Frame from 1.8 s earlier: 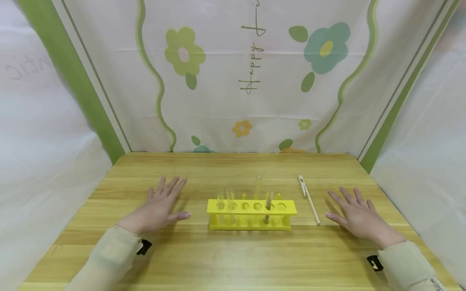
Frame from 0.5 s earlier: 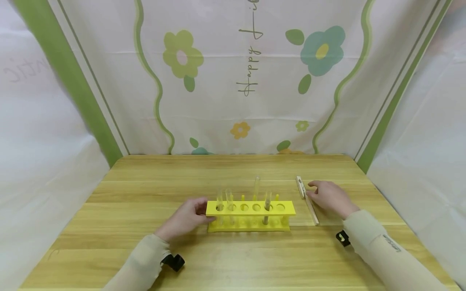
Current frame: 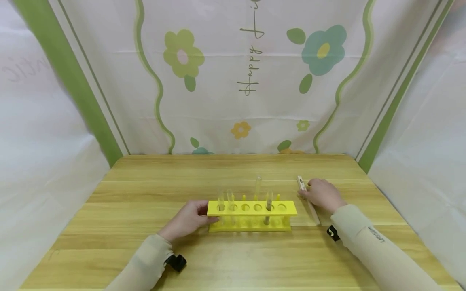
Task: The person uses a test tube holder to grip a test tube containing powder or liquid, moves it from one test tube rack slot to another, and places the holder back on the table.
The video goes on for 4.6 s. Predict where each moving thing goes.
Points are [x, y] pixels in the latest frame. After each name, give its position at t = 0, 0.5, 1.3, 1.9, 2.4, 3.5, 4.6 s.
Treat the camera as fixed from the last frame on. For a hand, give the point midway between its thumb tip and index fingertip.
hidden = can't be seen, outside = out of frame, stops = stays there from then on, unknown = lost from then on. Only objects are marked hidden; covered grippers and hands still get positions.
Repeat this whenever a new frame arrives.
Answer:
wooden test tube holder: [304, 189] [302, 187] [313, 176] [305, 179] [286, 186] [282, 189] [279, 203]
right hand: [305, 195] [304, 196] [316, 181] [309, 183] [294, 189] [287, 191] [284, 205]

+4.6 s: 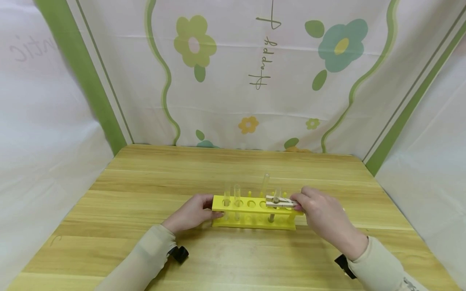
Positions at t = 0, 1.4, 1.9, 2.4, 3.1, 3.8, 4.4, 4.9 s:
wooden test tube holder: [288, 203] [290, 205] [291, 204] [294, 199] [298, 188] [309, 178] [313, 179] [314, 180]
glass test tube with dark powder: [275, 204] [276, 205] [278, 204] [280, 199] [283, 191] [294, 181] [298, 180] [299, 181]
right hand: [293, 205] [294, 209] [296, 207] [299, 202] [304, 190] [318, 181] [323, 181] [323, 182]

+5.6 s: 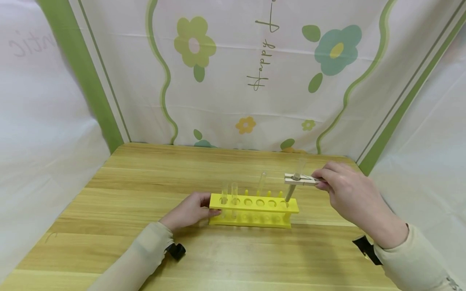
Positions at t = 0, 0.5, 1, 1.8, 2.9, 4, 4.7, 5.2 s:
wooden test tube holder: [308, 180] [307, 183] [304, 186] [300, 191] [296, 198] stops
glass test tube with dark powder: [294, 181] [293, 183] [291, 186] [288, 192] [285, 199] [284, 202] stops
right hand: [317, 183] [314, 186] [312, 189] [307, 195] [303, 202] stops

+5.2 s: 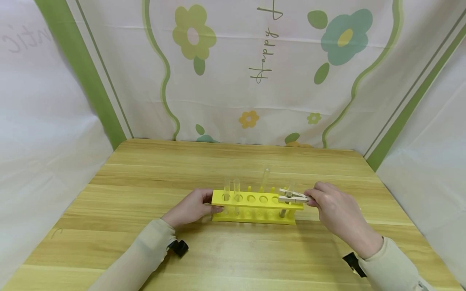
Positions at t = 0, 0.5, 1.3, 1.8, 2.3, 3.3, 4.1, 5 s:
wooden test tube holder: [300, 197] [304, 192] [311, 182] [321, 175] [328, 172] [336, 176] [341, 183] [347, 190]
right hand: [308, 201] [312, 196] [319, 186] [326, 175] [336, 177] [341, 183] [345, 191] [354, 200]

